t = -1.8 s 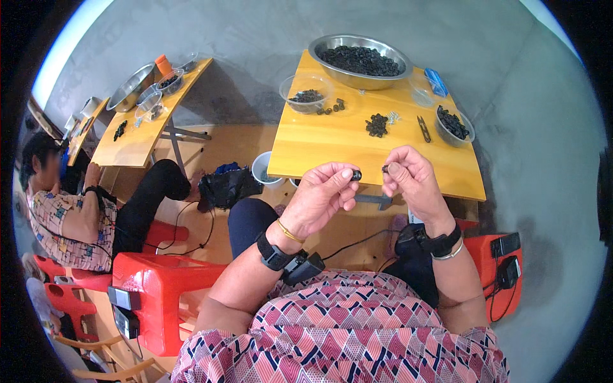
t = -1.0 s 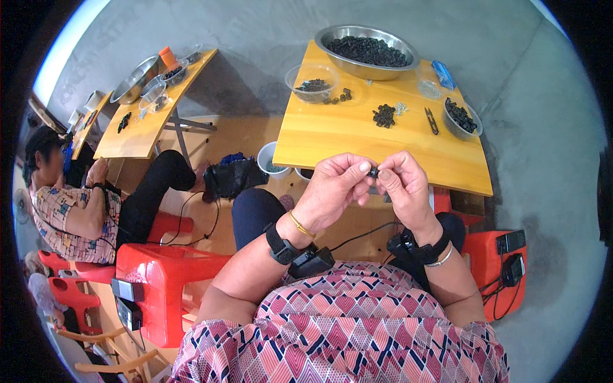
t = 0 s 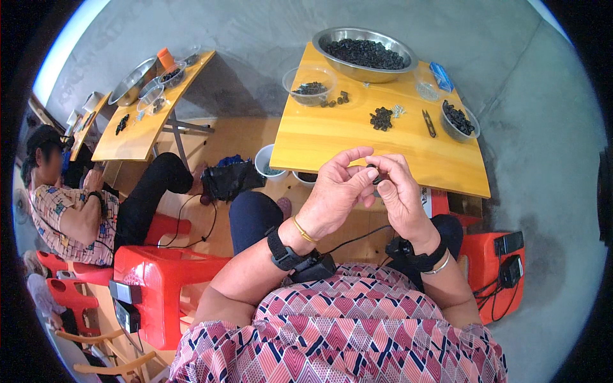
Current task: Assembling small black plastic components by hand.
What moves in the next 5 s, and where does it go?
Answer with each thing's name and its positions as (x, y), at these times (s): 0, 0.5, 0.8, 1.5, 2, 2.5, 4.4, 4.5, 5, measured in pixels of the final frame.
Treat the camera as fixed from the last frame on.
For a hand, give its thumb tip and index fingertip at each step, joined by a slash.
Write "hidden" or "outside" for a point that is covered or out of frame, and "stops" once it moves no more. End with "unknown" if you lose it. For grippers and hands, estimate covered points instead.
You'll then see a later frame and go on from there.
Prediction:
black plastic cylindrical housing: (373, 171) (380, 176) (382, 181) (368, 167) (438, 133) hidden hidden hidden hidden
small black plastic insert: (377, 178) (382, 180) (384, 184) (372, 169) (442, 134) hidden hidden hidden hidden
left hand: (373, 170)/(373, 154) (368, 163)/(376, 178) (373, 171)/(379, 180) (356, 162)/(365, 169) (344, 164)/(354, 165) (341, 155)/(348, 153) (329, 122)/(323, 111) (325, 124)/(318, 114) (325, 115)/(323, 113)
right hand: (380, 180)/(373, 161) (383, 186)/(377, 163) (374, 189)/(375, 167) (372, 173)/(374, 163) (444, 137)/(445, 132) (405, 116)/(403, 113) (397, 156)/(400, 153) (392, 154)/(396, 151) (407, 124)/(406, 120)

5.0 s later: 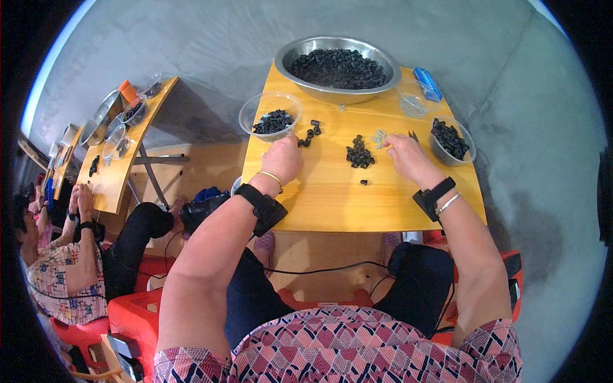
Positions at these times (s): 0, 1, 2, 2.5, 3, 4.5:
black plastic cylindrical housing: hidden (327, 210) (329, 214) (321, 206) (327, 210) (338, 254)
small metal spring: hidden hidden hidden hidden (372, 193) (347, 241)
left hand: (296, 151)/(294, 147) (324, 216)/(323, 210) (324, 213)/(330, 209) (321, 205)/(327, 200) (321, 207)/(333, 200) (335, 237)/(344, 227)
right hand: (393, 151)/(391, 147) (398, 154)/(398, 151) (390, 158)/(389, 153) (383, 156)/(380, 153) (375, 196)/(374, 193) (352, 240)/(356, 235)

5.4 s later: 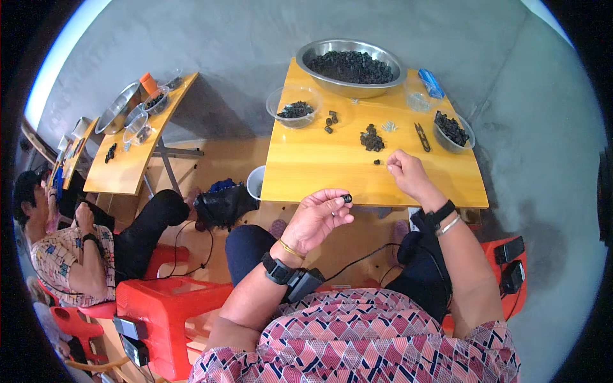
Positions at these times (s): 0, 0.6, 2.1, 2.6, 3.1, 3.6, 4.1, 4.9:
black plastic cylindrical housing: (347, 198) (342, 196) (364, 199) (364, 198) (367, 199) (368, 199) (360, 203) (377, 212)
small black plastic insert: (376, 162) (377, 181) (371, 201) (369, 202) (372, 202) (371, 205) (364, 205) (381, 214)
left hand: (339, 200)/(347, 193) (334, 197)/(341, 188) (356, 199)/(364, 190) (355, 197)/(361, 189) (359, 198)/(367, 190) (362, 198)/(369, 184) (362, 206)/(364, 189) (367, 204)/(372, 215)
right hand: (391, 167)/(391, 164) (378, 184)/(379, 181) (377, 200)/(377, 198) (374, 203)/(373, 199) (376, 203)/(377, 198) (373, 209)/(367, 189) (367, 215)/(362, 196) (373, 224)/(372, 203)

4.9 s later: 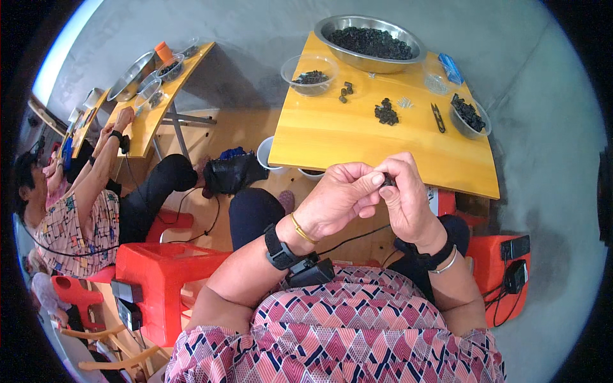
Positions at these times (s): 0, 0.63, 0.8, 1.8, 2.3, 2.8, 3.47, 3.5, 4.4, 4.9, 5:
black plastic cylindrical housing: (386, 179) (375, 165) (370, 174) hidden hidden hidden hidden hidden hidden hidden hidden
small black plastic insert: (390, 182) (379, 166) (375, 175) hidden hidden hidden hidden hidden hidden hidden hidden
black plastic cylindrical housing: (343, 99) (343, 99) (343, 99) (343, 99) (348, 125) (342, 142) (348, 144) (347, 144) (334, 144) stops
small black plastic insert: hidden hidden hidden hidden hidden hidden (378, 108) (378, 108) (365, 92) stops
left hand: (376, 170)/(380, 182) (366, 157)/(371, 163) (362, 169)/(368, 174) (337, 143)/(346, 142) (336, 145)/(349, 148) (343, 149)/(348, 150) (348, 155)/(354, 151) (348, 155)/(354, 151) (335, 151)/(341, 148) (338, 154)/(344, 149) (339, 155)/(344, 150)
right hand: (381, 190)/(381, 169) (378, 171)/(379, 159) (375, 181)/(373, 170) (358, 102)/(356, 96) (354, 132)/(352, 128) (387, 114)/(384, 110) (388, 108)/(389, 108) (389, 108)/(389, 108) (381, 108)/(382, 107) (374, 108)/(378, 106) (380, 108)/(378, 106)

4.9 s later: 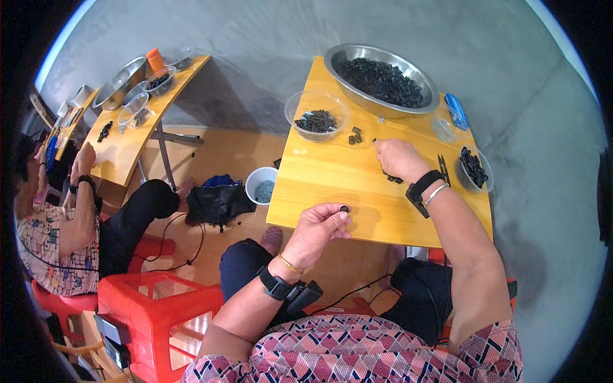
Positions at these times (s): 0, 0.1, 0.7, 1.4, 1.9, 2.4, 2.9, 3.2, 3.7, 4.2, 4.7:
black plastic cylindrical housing: (344, 209) (344, 210) (378, 247) (385, 261) (369, 245) (360, 235) (372, 240) (378, 256) (384, 259) (385, 265) (390, 263)
small metal spring: hidden hidden (397, 245) (389, 260) hidden hidden hidden hidden hidden hidden hidden
small black plastic insert: hidden hidden hidden hidden hidden hidden (397, 221) (399, 254) (391, 261) (389, 271) (394, 269)
left hand: (344, 215)/(349, 209) (344, 216)/(349, 210) (374, 252)/(381, 239) (383, 264)/(390, 254) (366, 246)/(370, 242) (357, 238)/(360, 234) (366, 241)/(375, 232) (370, 254)/(381, 243) (374, 255)/(382, 244) (377, 260)/(389, 249) (383, 257)/(391, 231)
right hand: (381, 156)/(385, 154) (387, 157)/(385, 154) (405, 247)/(401, 242) (396, 260)/(392, 254) (404, 218)/(402, 216) (411, 170)/(411, 166) (397, 220)/(396, 218) (403, 250)/(398, 241) (394, 258)/(397, 254) (388, 268)/(394, 265) (397, 271)/(392, 248)

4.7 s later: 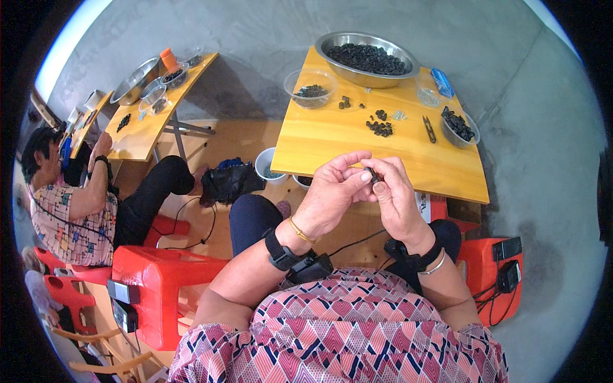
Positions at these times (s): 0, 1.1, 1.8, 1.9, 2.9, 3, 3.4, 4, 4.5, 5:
black plastic cylindrical housing: (370, 173) (378, 188) (369, 173) (368, 172) hidden hidden hidden (437, 124) (437, 124) (449, 114)
small black plastic insert: (374, 179) (382, 191) (377, 173) (377, 172) hidden hidden hidden (438, 127) (438, 127) (451, 117)
small black plastic insert: (362, 105) (362, 105) (362, 105) (362, 105) (362, 105) (362, 105) (362, 105) (337, 141) (345, 149) (346, 150)
left hand: (365, 174)/(371, 155) (367, 180)/(375, 186) (359, 168)/(364, 175) (359, 167)/(364, 174) (348, 151)/(355, 151) (345, 150)/(351, 149) (339, 151)/(347, 145) (334, 144)/(344, 147) (341, 149)/(350, 148) (341, 150)/(350, 150)
right hand: (377, 182)/(370, 163) (375, 198)/(371, 176) (375, 179)/(376, 168) (375, 178)/(377, 167) (448, 119)/(448, 114) (414, 119)/(413, 115) (372, 106)/(373, 104) (343, 144)/(344, 142) (445, 146)/(444, 140) (441, 137)/(440, 132)

